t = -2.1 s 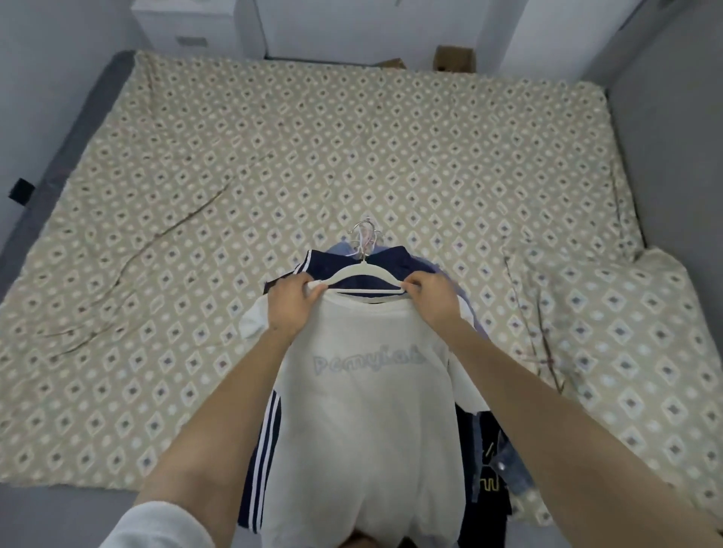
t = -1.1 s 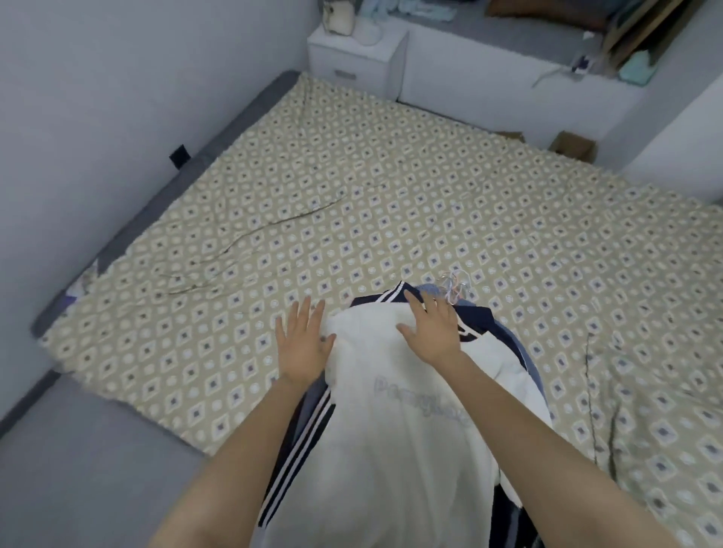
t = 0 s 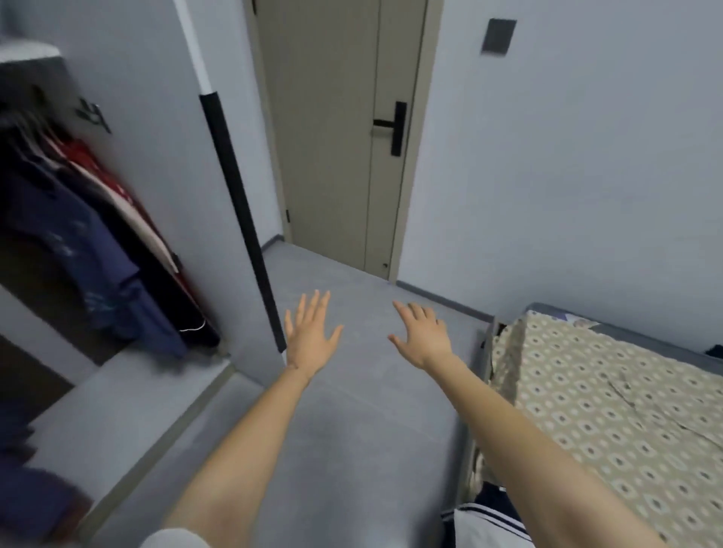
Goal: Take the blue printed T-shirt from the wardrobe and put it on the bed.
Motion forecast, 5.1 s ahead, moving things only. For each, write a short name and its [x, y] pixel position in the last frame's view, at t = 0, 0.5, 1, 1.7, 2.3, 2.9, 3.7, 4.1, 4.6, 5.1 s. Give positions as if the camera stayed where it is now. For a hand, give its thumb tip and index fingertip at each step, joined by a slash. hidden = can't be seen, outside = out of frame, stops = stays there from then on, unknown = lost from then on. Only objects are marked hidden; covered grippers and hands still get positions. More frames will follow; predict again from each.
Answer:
blue floral T-shirt on a hanger: [90, 254] [90, 254] [90, 254] [90, 254] [81, 254] [78, 241] [75, 255] [99, 286] [158, 322] [254, 368]
left hand: [340, 324]/[325, 292] [142, 303]/[114, 274] [5, 317]/outside outside outside outside outside [25, 227]/[34, 225] [109, 253]/[113, 248] [235, 290]/[241, 285]
right hand: [391, 332]/[399, 300] [187, 285]/[190, 251] [71, 262]/[64, 228] [41, 212]/[30, 185] [40, 185]/[51, 182] [38, 160]/[36, 164] [45, 192]/[51, 198] [96, 213]/[95, 219] [175, 248]/[181, 252] [297, 326]/[299, 334]

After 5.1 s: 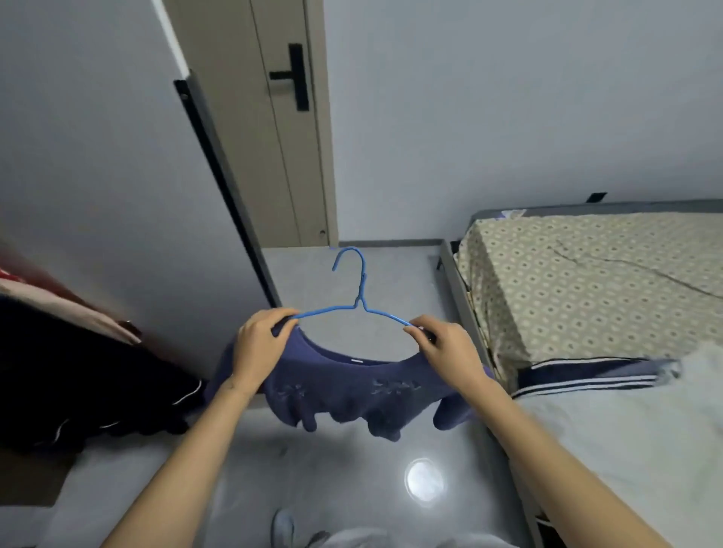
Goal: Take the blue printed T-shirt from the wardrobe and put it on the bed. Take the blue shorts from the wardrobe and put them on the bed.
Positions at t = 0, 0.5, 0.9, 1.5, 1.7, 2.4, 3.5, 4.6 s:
blue floral T-shirt on a hanger: [352, 392] [522, 399] [622, 402] outside outside outside outside hidden
left hand: [292, 325]/[295, 316] [506, 298]/[505, 296] [649, 312]/[651, 313] outside outside outside outside [318, 377]/[278, 358]
right hand: [408, 327]/[410, 335] [624, 357]/[615, 369] outside outside outside outside outside [363, 344]/[342, 309]

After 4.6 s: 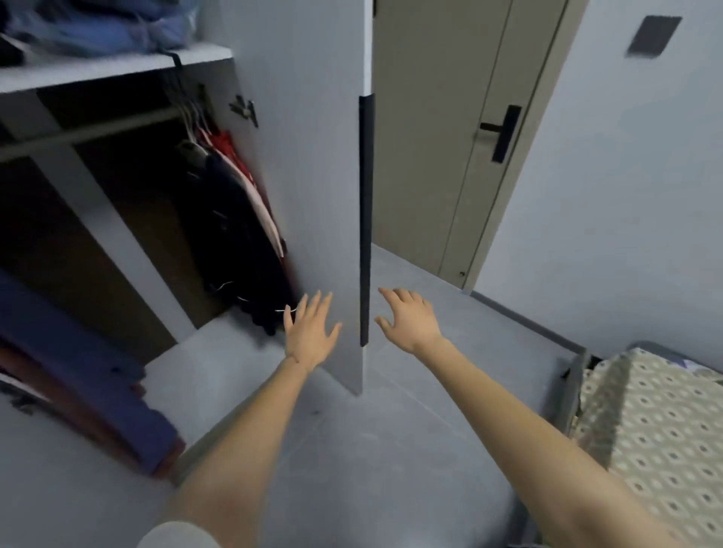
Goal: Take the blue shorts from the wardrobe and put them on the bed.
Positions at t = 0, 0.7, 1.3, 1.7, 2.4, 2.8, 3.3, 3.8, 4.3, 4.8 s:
blue shorts on a hanger: [73, 367] [73, 367] [73, 367] [73, 367] [84, 350] [75, 356] [113, 337] [225, 317] [323, 338] [410, 408]
left hand: [339, 320]/[326, 291] [173, 306]/[152, 286] [50, 284]/outside outside outside outside [54, 222]/[63, 226] [181, 231]/[188, 230] [285, 256]/[278, 255] [421, 315]/[416, 317]
right hand: [378, 316]/[383, 286] [226, 287]/[223, 259] [137, 244]/[123, 221] [85, 240]/[77, 222] [84, 224]/[76, 207] [76, 220]/[72, 201] [110, 214]/[128, 209] [224, 229]/[239, 238] [319, 259]/[327, 275] [460, 348]/[466, 379]

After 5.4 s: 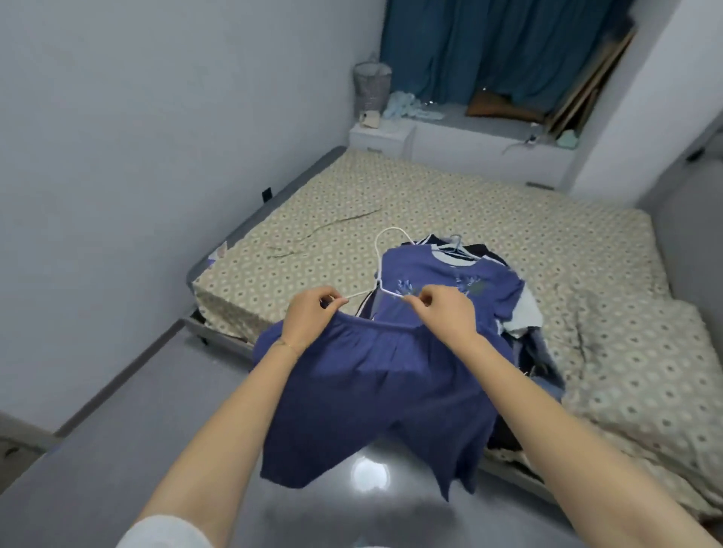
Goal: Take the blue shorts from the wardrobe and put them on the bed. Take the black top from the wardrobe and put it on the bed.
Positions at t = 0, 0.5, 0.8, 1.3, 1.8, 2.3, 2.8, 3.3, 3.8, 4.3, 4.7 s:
blue shorts on a hanger: [378, 390] [441, 331] [457, 301] [451, 292] [442, 316] [444, 318] [429, 326] stops
left hand: [345, 302]/[342, 308] [423, 238]/[420, 243] [445, 205]/[442, 210] [447, 207]/[445, 210] [441, 236]/[439, 238] [432, 240]/[433, 237] [408, 228]/[397, 223] [299, 275]/[267, 270] [125, 538]/outside unknown
right hand: [406, 295]/[432, 314] [482, 240]/[495, 253] [497, 201]/[507, 215] [488, 203]/[495, 215] [474, 238]/[478, 246] [470, 245]/[473, 242] [446, 219]/[449, 207] [329, 236]/[321, 215] [163, 420]/[128, 391] outside unknown

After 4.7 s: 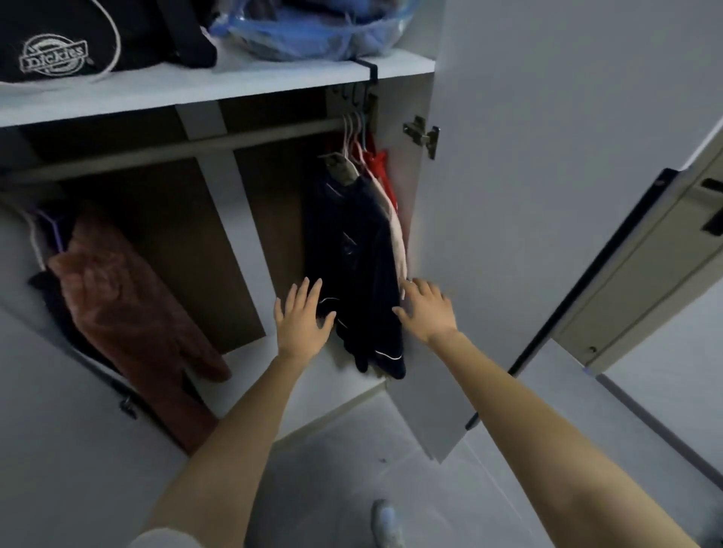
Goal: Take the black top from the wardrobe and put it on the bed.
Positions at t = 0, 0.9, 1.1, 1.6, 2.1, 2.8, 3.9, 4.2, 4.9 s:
black top with white piping on a hanger: [356, 260] [356, 260] [349, 262] [351, 262] [361, 271] [418, 350] outside outside hidden
left hand: [332, 311]/[316, 282] [284, 237]/[265, 217] [283, 232]/[265, 213] [274, 219]/[262, 199] [301, 215]/[293, 192] [372, 246]/[371, 232] outside outside unknown
right hand: [396, 306]/[404, 275] [350, 203]/[361, 177] [350, 190]/[360, 185] [351, 173]/[354, 176] [367, 189]/[371, 194] [461, 274]/[472, 288] outside unknown

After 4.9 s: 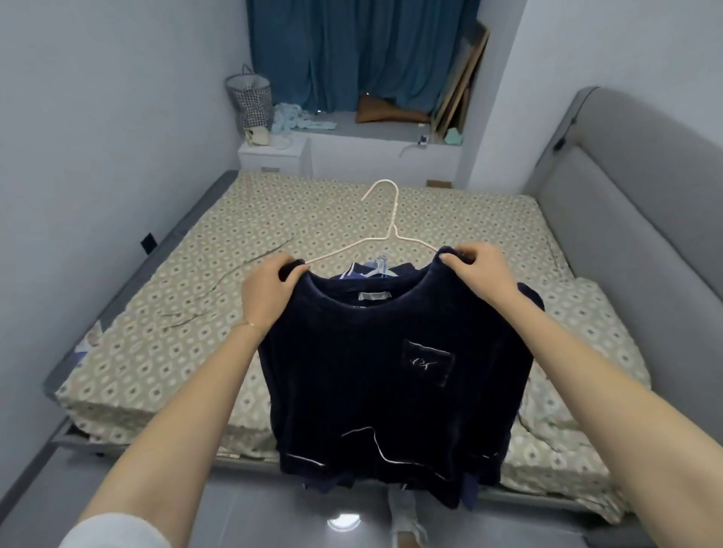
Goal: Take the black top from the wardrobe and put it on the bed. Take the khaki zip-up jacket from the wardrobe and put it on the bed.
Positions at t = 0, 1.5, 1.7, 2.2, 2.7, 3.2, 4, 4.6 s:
black top with white piping on a hanger: [384, 379] [378, 356] [368, 358] [368, 358] [368, 358] [368, 358] hidden hidden
left hand: [304, 264]/[298, 270] [347, 278]/[343, 269] [349, 278]/[343, 267] [305, 277]/[288, 269] [175, 430]/[119, 435] outside unknown
right hand: [444, 256]/[451, 272] [405, 277]/[410, 268] [395, 276]/[397, 262] [348, 255]/[345, 237] [218, 336]/[190, 313] outside unknown

